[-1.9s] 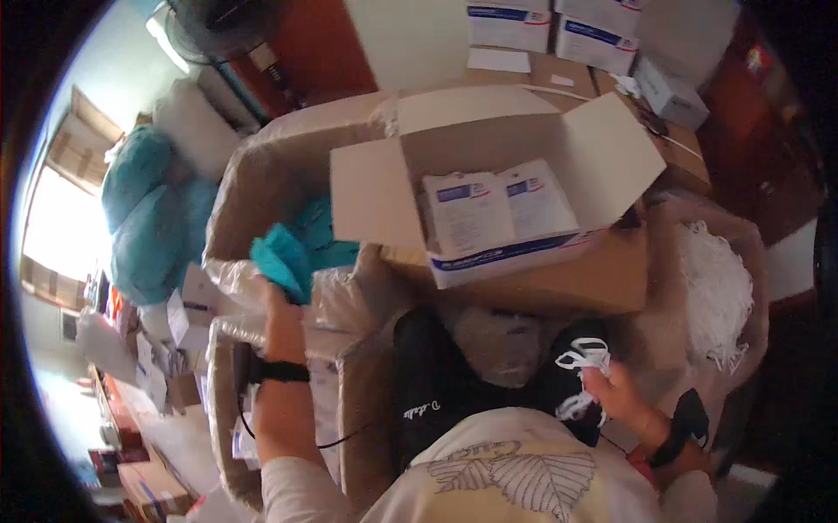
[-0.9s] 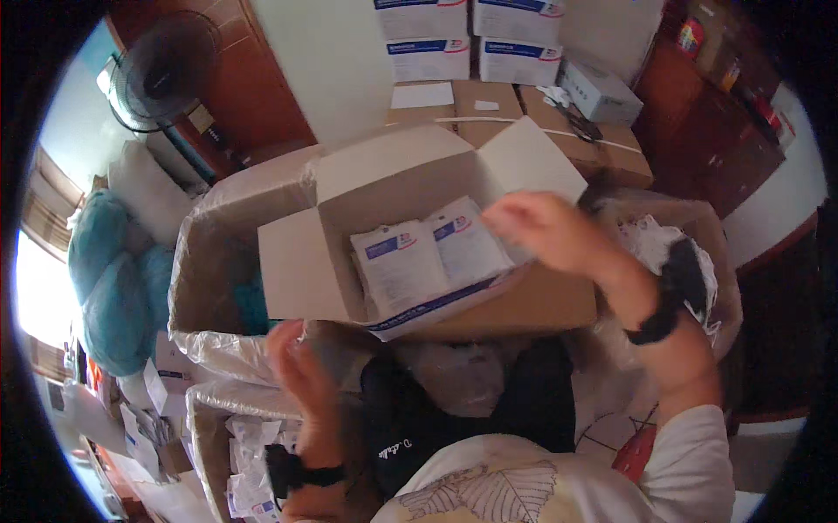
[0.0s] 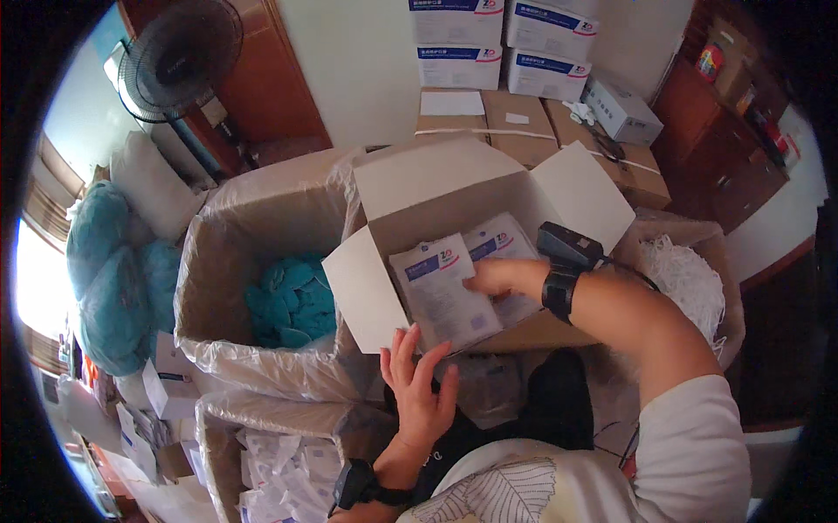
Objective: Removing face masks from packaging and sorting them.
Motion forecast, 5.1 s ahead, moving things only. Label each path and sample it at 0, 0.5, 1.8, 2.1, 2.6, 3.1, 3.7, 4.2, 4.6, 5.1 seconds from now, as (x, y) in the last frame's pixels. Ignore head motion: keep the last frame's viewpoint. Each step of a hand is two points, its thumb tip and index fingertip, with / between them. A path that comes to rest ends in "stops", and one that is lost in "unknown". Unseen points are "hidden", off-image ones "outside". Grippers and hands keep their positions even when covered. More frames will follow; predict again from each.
open white and blue mask box: (461, 251) (461, 251) (416, 276) (475, 276) stops
stack of white mask packets: (445, 290) (443, 291) (543, 259) (480, 390) (442, 448) (483, 487) (449, 496) (451, 487) (472, 471) (453, 483)
bunch of teal masks: hidden hidden hidden hidden hidden hidden (453, 466) (458, 467) (468, 458) (457, 471)
left hand: (448, 372)/(445, 349) (454, 370)/(451, 347) (453, 388)/(418, 339) (462, 397)/(455, 361) (402, 457)/(391, 424) (468, 466)/(468, 461) (439, 449)/(443, 453) (430, 442)/(427, 446) (421, 447)/(420, 447) (403, 457)/(405, 456)
right hand: (462, 286)/(469, 286) (459, 287)/(460, 283) (597, 234)/(578, 200) (516, 388)/(522, 325) (502, 425)/(498, 418) (497, 456)/(504, 443) (474, 479)/(480, 471) (480, 477)/(492, 470) (547, 433)/(552, 419) (502, 491)/(496, 485)

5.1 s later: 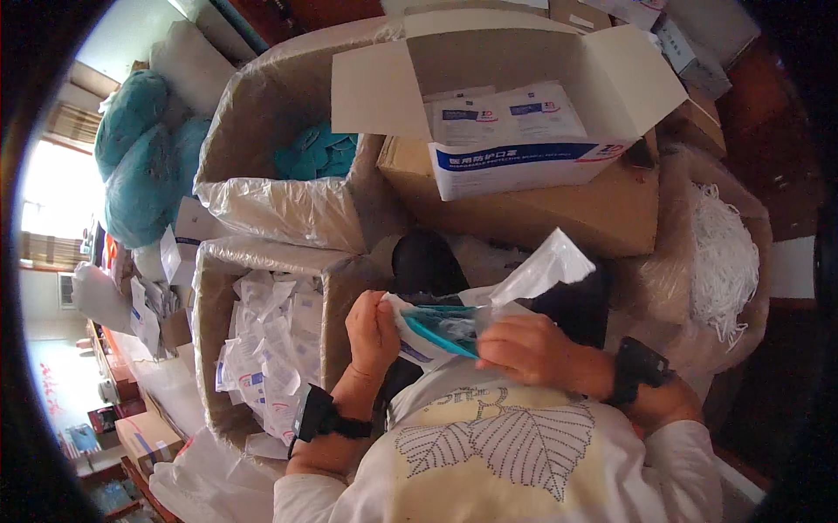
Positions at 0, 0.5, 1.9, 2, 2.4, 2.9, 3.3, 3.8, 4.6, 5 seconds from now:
stack of white mask packets: (432, 335) (416, 327) (408, 319) (405, 319) (396, 321) (262, 350) (237, 353) stops
bunch of teal masks: (443, 329) (461, 353) (486, 359) (477, 354) (465, 350) (521, 236) (476, 302) (516, 292) (477, 343) (477, 348)
bunch of white elastic straps: hidden hidden hidden hidden hidden (480, 308) (432, 333) hidden hidden hidden
left hand: (387, 302)/(390, 301) (396, 310)/(397, 306) (384, 283)/(387, 279) (386, 286)/(387, 283) (380, 283)/(382, 280) (223, 355)/(215, 349) (382, 290)/(383, 230) (449, 270)/(480, 254) (457, 343)/(457, 305) (459, 366)/(443, 317)
right hand: (487, 369)/(482, 356) (463, 312)/(466, 308) (456, 304)/(459, 297) (446, 302)/(443, 292) (434, 298)/(435, 295) (564, 181)/(555, 183) (498, 248)/(497, 246) (550, 228)/(543, 221) (494, 315)/(487, 292) (499, 322)/(493, 305)

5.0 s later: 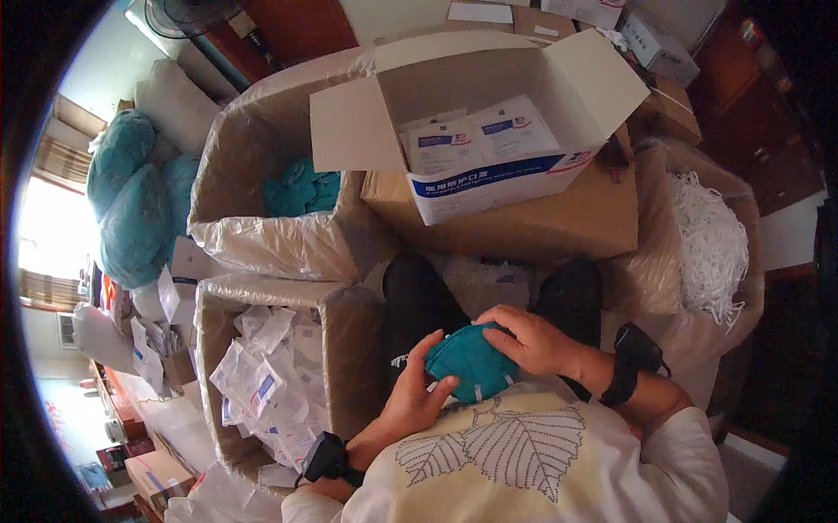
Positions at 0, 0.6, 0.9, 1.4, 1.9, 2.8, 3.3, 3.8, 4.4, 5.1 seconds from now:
bunch of teal masks: (471, 362) (484, 218) (510, 113) (586, 21) (600, 58) (523, 108) (529, 83) (554, 37) (520, 117) (509, 90)
bunch of white elastic straps: hidden (499, 306) (511, 242) (480, 154) (493, 175) (558, 263) (522, 247) (523, 219) (552, 273) (525, 253)
left hand: (456, 380)/(437, 336) (466, 281)/(427, 189) (483, 255)/(483, 211) (338, 178)/(351, 154) (336, 185)/(338, 161) (434, 288)/(436, 138) (531, 279)/(549, 261) (501, 271)/(517, 264) (495, 317)/(502, 272) (546, 312)/(561, 261)
right hand: (489, 336)/(483, 320) (530, 200)/(521, 177) (568, 97)/(546, 75) (672, 22)/outside (661, 62)/(637, 34) (596, 89)/(552, 65) (572, 62)/(537, 53) (614, 21)/(578, 12) (580, 99)/(548, 68) (551, 72)/(524, 56)

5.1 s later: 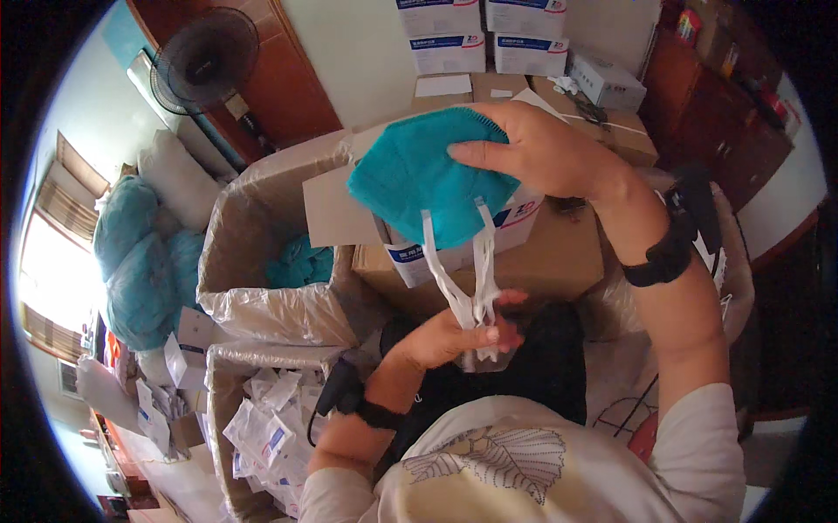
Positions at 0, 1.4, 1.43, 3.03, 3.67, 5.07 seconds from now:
bunch of teal masks: (435, 174) (407, 323) (406, 324) (403, 350) (443, 338) (387, 296)
bunch of white elastic straps: (469, 290) (408, 346) (407, 346) (397, 361) (431, 348) (404, 345)
left hand: (497, 335)/(515, 297) (382, 313)/(401, 318) (382, 315)/(401, 319) (367, 329)/(368, 339) (411, 335)/(431, 341) (369, 309)/(387, 315)
right hand: (458, 155)/(445, 144) (431, 341)/(429, 344) (429, 344)/(427, 347) (439, 387)/(451, 396) (435, 380)/(444, 399) (438, 365)/(442, 379)

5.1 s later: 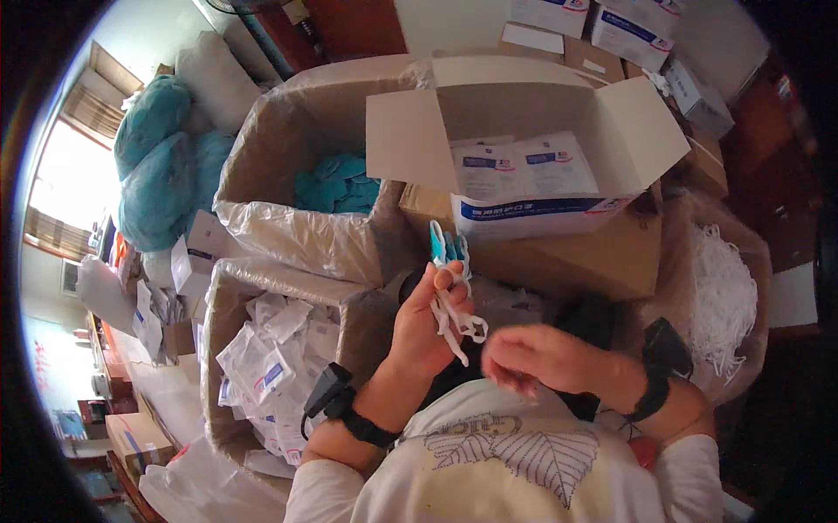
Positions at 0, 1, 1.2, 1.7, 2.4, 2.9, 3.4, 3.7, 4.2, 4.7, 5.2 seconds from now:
bunch of teal masks: (449, 255) (437, 266) (391, 267) (474, 321) (472, 280) (446, 280) (456, 292) (479, 290) (469, 278) (480, 280) (491, 361)
bunch of white elastic straps: (454, 318) (449, 302) (439, 294) (450, 343) (441, 302) (443, 305) (435, 289) (467, 285) (427, 268) (483, 312) (529, 315)
left hand: (423, 265)/(444, 278) (418, 269)/(446, 264) (413, 270)/(438, 258) (418, 298)/(430, 314) (409, 263)/(429, 272) (411, 278)/(441, 276) (394, 257)/(426, 266) (423, 240)/(449, 253) (383, 230)/(405, 254) (431, 258)/(459, 288) (460, 335)/(470, 342)
right hand: (494, 356)/(490, 370) (456, 346)/(462, 339) (454, 343)/(459, 337) (492, 378)/(495, 384) (459, 344)/(458, 354) (448, 327)/(439, 319) (454, 344)/(453, 352) (505, 358)/(499, 374) (522, 307)/(520, 304) (479, 321)/(493, 279) (515, 337)/(505, 326)

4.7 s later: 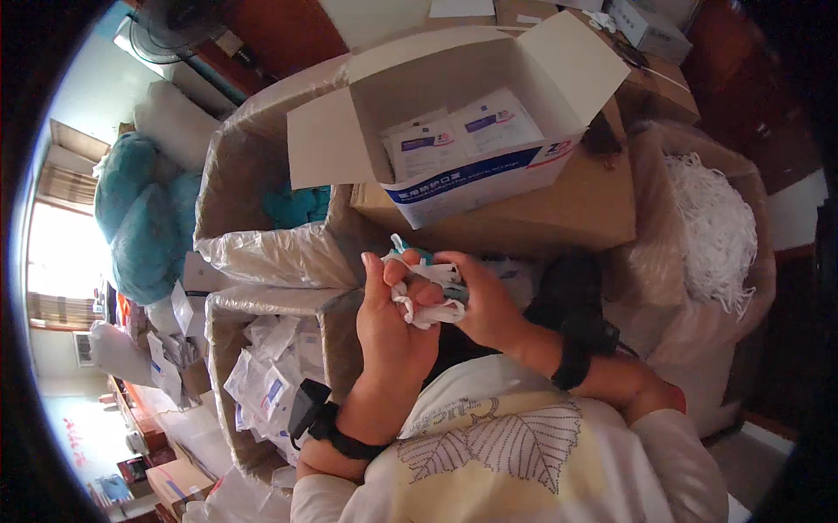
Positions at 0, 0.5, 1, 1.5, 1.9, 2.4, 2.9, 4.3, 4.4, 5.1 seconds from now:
bunch of teal masks: (419, 264) (457, 343) (461, 360) (466, 356) (449, 348) (452, 368) (366, 350) (414, 358) (429, 353) (438, 359)
bunch of white elastic straps: (429, 295) (488, 289) (455, 305) (449, 295) (510, 237) (477, 360) (526, 267) (455, 327) (457, 322) (480, 339)
left hand: (358, 254)/(389, 278) (412, 323)/(434, 327) (442, 324)/(445, 320) (443, 316)/(433, 322) (412, 304)/(412, 306) (439, 324)/(430, 320) (364, 292)/(407, 296) (411, 349)/(421, 335) (385, 318)/(391, 303) (431, 293)/(424, 307)
right hand: (434, 305)/(442, 259) (476, 315)/(466, 304) (464, 346)/(458, 324) (455, 324)/(451, 313) (484, 249)/(470, 265) (495, 376)/(511, 370) (533, 293)/(524, 272) (446, 363)/(448, 348) (450, 354)/(463, 345) (468, 362)/(490, 365)

